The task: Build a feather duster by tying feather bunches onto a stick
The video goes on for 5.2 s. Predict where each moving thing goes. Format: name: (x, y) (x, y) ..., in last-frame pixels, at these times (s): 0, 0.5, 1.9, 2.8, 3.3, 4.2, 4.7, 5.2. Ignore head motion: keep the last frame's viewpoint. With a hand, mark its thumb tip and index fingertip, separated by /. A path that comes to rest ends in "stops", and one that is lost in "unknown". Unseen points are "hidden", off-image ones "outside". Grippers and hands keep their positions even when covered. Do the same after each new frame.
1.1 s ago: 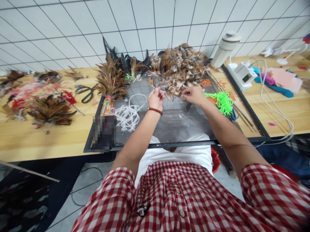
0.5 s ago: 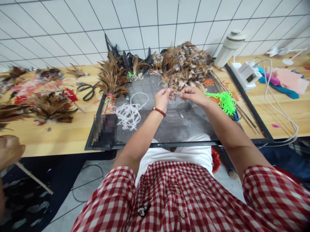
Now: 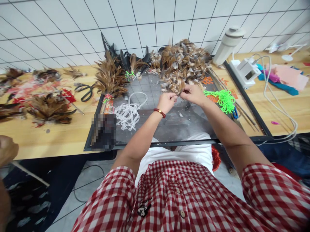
small bunch of brown feathers: (170, 88) (164, 84) (167, 86) (166, 85) (164, 84) (168, 86) (165, 85) (163, 84)
left hand: (176, 97)/(177, 100) (168, 86)/(167, 89) (174, 90)/(172, 91) (174, 90)/(173, 93) (169, 87)/(169, 90) (174, 92)/(174, 94) (170, 90)/(170, 92) (170, 88)/(168, 91)
right hand: (180, 94)/(182, 95) (185, 91)/(181, 91) (178, 87)/(180, 82) (177, 90)/(177, 90) (178, 89)/(182, 90) (174, 91)/(177, 92) (177, 88)/(180, 91) (185, 101)/(185, 101)

